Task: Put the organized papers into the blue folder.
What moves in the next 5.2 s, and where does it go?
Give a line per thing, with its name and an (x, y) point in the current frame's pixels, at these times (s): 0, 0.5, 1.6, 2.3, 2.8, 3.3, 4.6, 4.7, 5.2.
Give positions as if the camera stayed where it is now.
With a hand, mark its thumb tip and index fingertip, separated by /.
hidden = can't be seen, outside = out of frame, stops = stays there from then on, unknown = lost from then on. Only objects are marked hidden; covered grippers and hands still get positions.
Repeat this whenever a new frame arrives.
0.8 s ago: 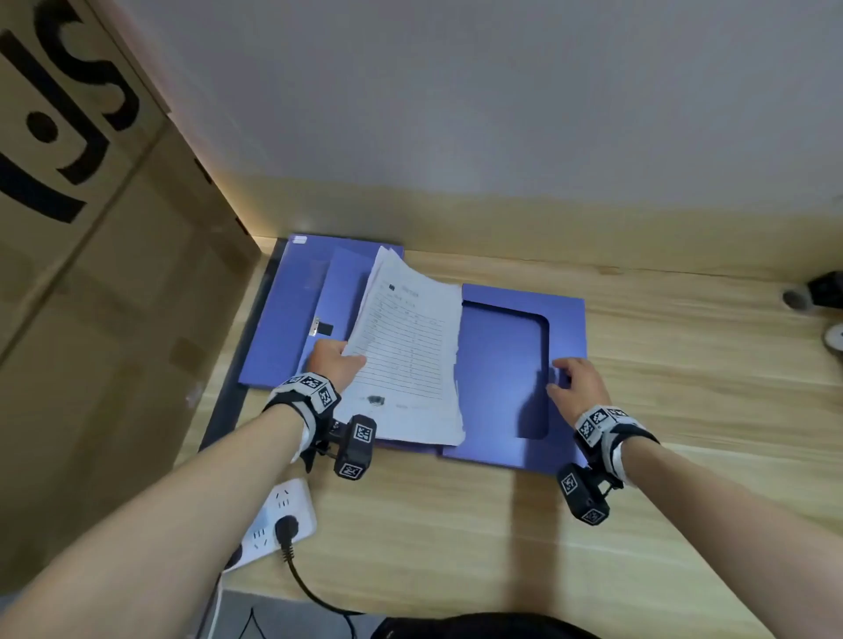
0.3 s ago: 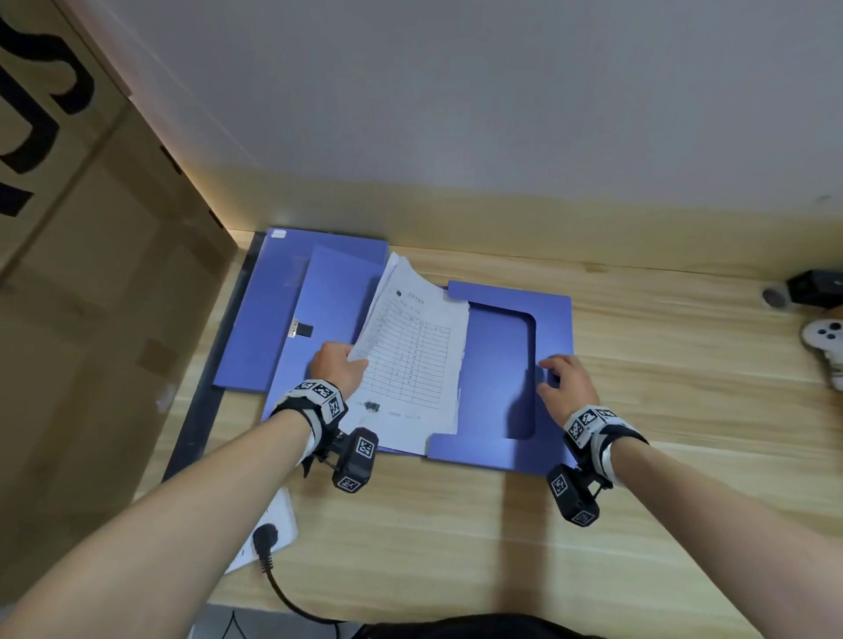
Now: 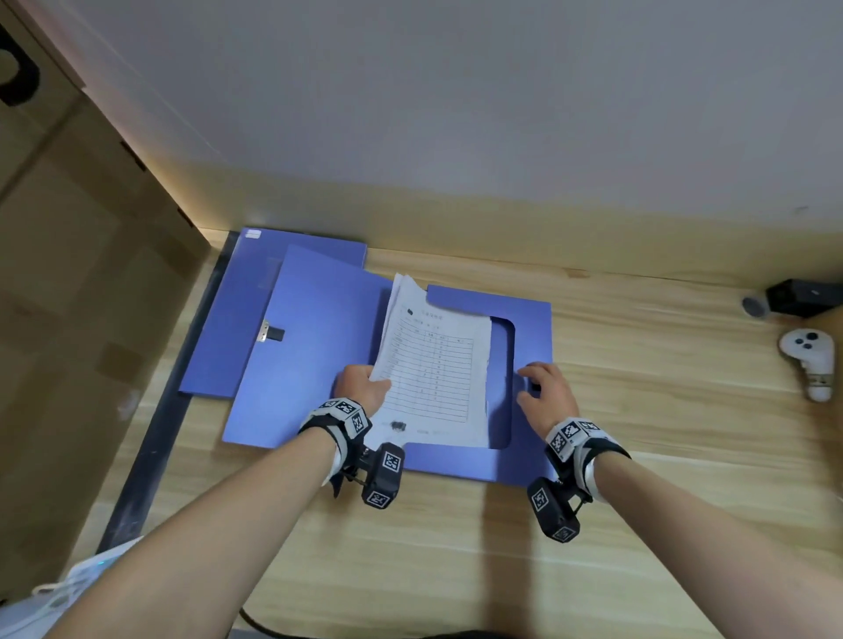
stack of white printed papers: (436, 369) (465, 373) (477, 376) (480, 377) (478, 380) (478, 380) hidden hidden hidden
blue box folder: (385, 369) (407, 364) (423, 369) (423, 369) (423, 369) (420, 372) (503, 386) (501, 385) (492, 385)
left hand: (388, 383)/(391, 387) (426, 382)/(428, 379) (433, 376)/(442, 368) (446, 413)/(446, 416) (408, 400)/(393, 376) (296, 391)/(259, 354) (515, 434)/(494, 403) (481, 428)/(460, 398) (439, 401)/(432, 405)
right hand: (524, 395)/(519, 375) (526, 389)/(530, 372) (534, 391)/(541, 355) (532, 394)/(539, 356) (543, 424)/(547, 382) (527, 455)/(526, 413) (569, 398)/(569, 425) (566, 406)/(568, 424) (554, 408)/(560, 411)

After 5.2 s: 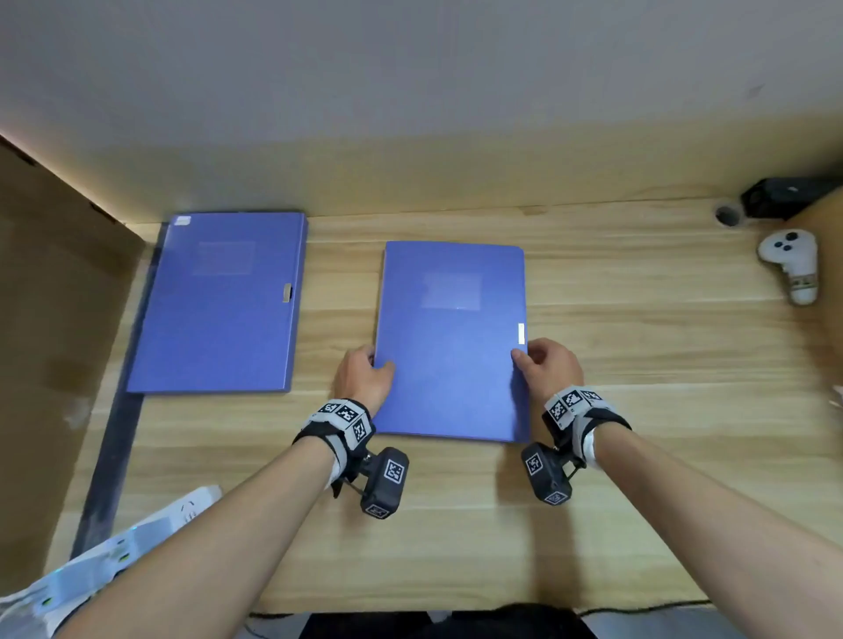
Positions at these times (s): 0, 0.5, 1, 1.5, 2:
blue box folder: (452, 340) (381, 311) (237, 292) (231, 304) (235, 301)
left hand: (391, 364)/(387, 369) (305, 327)/(297, 344) (139, 316)/(152, 306) (138, 328)/(134, 317) (144, 327)/(141, 318)
right hand: (515, 353)/(523, 356) (436, 327)/(438, 330) (266, 324)/(296, 304) (255, 328)/(272, 304) (261, 326)/(276, 304)

